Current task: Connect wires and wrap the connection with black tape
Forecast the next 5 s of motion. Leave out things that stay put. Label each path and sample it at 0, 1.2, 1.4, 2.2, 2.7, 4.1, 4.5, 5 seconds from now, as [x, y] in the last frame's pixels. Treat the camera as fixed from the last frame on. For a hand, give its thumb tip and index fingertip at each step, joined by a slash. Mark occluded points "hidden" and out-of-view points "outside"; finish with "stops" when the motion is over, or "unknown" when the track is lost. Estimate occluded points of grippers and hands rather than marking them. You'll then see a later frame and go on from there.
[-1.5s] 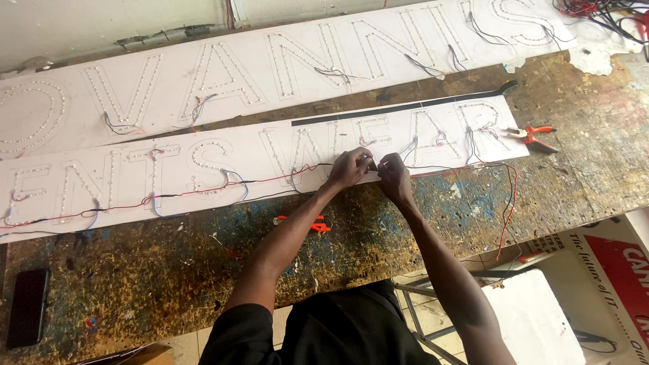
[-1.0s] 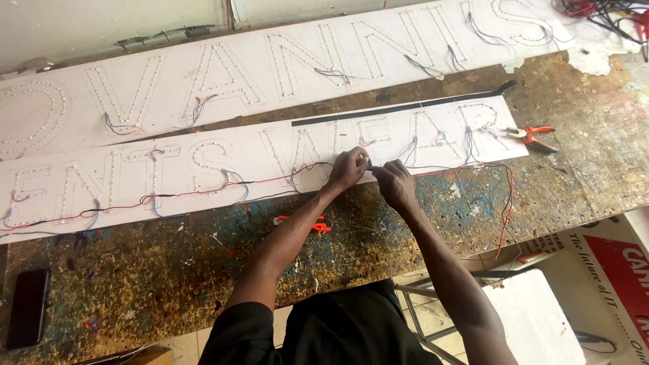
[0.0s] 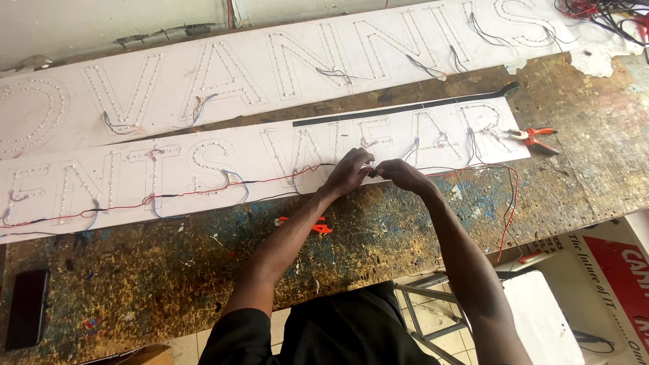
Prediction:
left hand: [374, 169]/[375, 161] [368, 162]/[364, 165] [365, 164]/[364, 165] [366, 166]/[369, 163] [368, 163]/[370, 160] [370, 169]/[371, 171] [369, 174]/[366, 172] [365, 165]/[365, 160]

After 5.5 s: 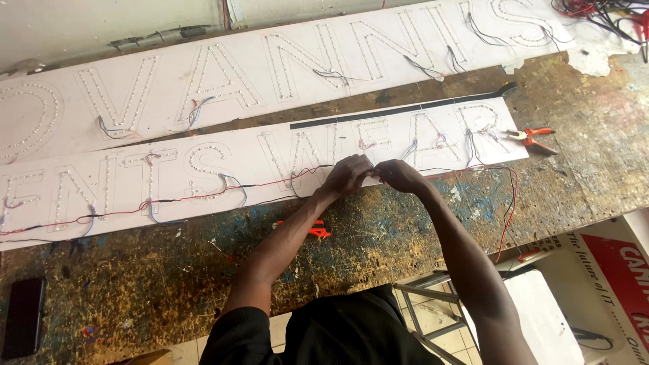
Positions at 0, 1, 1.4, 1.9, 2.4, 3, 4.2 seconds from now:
left hand: [372, 172]/[370, 174] [373, 163]/[370, 158] [371, 164]/[372, 164] [373, 174]/[376, 164] [370, 163]/[371, 164] stops
right hand: [377, 171]/[371, 174] [384, 166]/[379, 168] [382, 164]/[377, 167] [379, 163]/[374, 163] [378, 163]/[374, 162] [377, 169]/[377, 170] [387, 171]/[387, 171]

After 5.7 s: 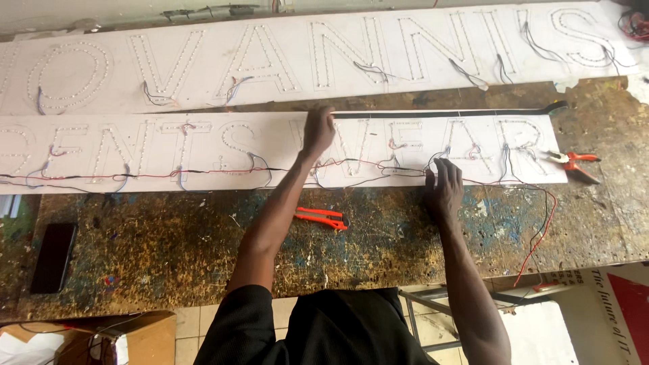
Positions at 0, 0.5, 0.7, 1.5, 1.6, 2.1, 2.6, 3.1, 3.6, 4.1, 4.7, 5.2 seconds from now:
left hand: [331, 113]/[334, 106] [321, 120]/[324, 110] [319, 121]/[327, 115] [318, 117]/[325, 111] [318, 117]/[325, 115] [323, 116]/[325, 114] [321, 108]/[324, 114] [327, 115]/[327, 116] [331, 114]/[332, 114] stops

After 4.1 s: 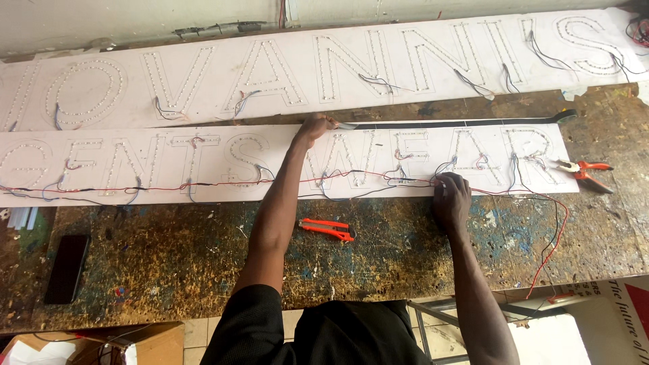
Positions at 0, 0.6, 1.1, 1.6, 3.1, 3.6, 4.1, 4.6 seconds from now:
strip of black tape: [355, 127] [356, 126] [356, 126] [356, 125] [411, 165] [443, 168] [468, 189] [449, 190]
long red wire: [351, 171] [351, 171] [351, 171] [351, 171] [351, 171] [351, 171] [351, 171] [366, 171]
left hand: [338, 124]/[339, 123] [341, 125]/[339, 124] [341, 125]/[339, 125] [341, 125]/[338, 124] [408, 161]/[414, 161] [427, 171]/[438, 166] [425, 169]/[429, 162] [425, 180]/[433, 176]
right hand: [435, 180]/[436, 178] [436, 180]/[436, 178] [436, 179]/[436, 178] [437, 180]/[436, 178] [411, 172]/[421, 150] [446, 166]/[441, 166] [471, 185]/[466, 181] [446, 194]/[441, 189]

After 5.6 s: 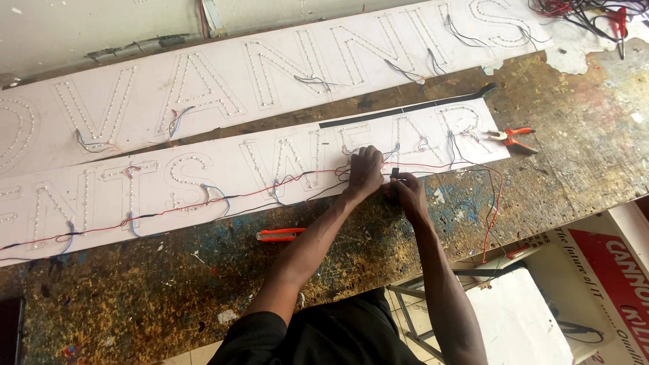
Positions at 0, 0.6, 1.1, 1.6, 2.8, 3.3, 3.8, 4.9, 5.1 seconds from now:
strip of black tape: [394, 175] [399, 171] [396, 169] [393, 165] [390, 167] [392, 173] [391, 169] [392, 168] [387, 162]
long red wire: [318, 170] [322, 168] [325, 171] [326, 168] [322, 170] [320, 170] [316, 170] [327, 165] [332, 166]
long black wire: [386, 174] [390, 172] [389, 174] [388, 171] [334, 184] stops
left hand: [378, 166]/[379, 164] [384, 165]/[387, 161] [388, 160]/[391, 150] [389, 162]/[390, 150] [386, 161]/[391, 161] stops
right hand: [390, 180]/[389, 176] [393, 175]/[392, 171] [396, 171]/[396, 169] [392, 166]/[393, 161] [391, 168]/[390, 167] [382, 188]/[384, 186] [401, 166]/[395, 158] [392, 159]/[391, 160] [382, 155]/[381, 156]

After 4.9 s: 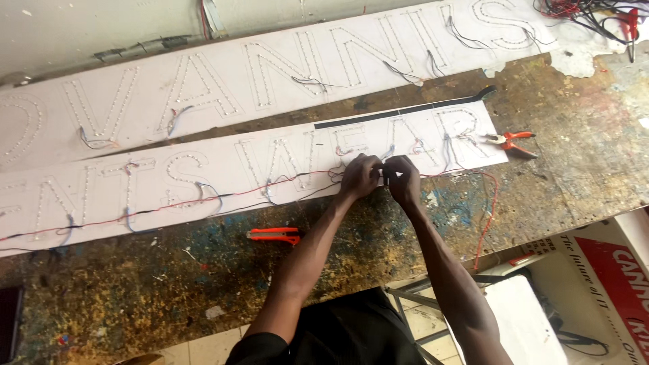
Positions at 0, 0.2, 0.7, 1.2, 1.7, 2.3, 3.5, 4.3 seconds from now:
strip of black tape: [385, 173] [380, 167] [376, 167] [381, 156] [382, 158] [374, 156] [373, 161] [376, 162]
left hand: [378, 168]/[382, 170] [378, 166]/[382, 168] [372, 164]/[374, 169] [376, 171]/[377, 176] [374, 174]/[376, 178] [372, 170]/[374, 176] [370, 177]/[372, 181] [375, 175]/[376, 177]
right hand: [386, 165]/[385, 166] [375, 161]/[374, 161] [374, 155]/[377, 156] [383, 160]/[387, 158] [380, 167]/[385, 157] [376, 168]/[379, 153] [374, 168]/[373, 167] [386, 161]/[390, 163]

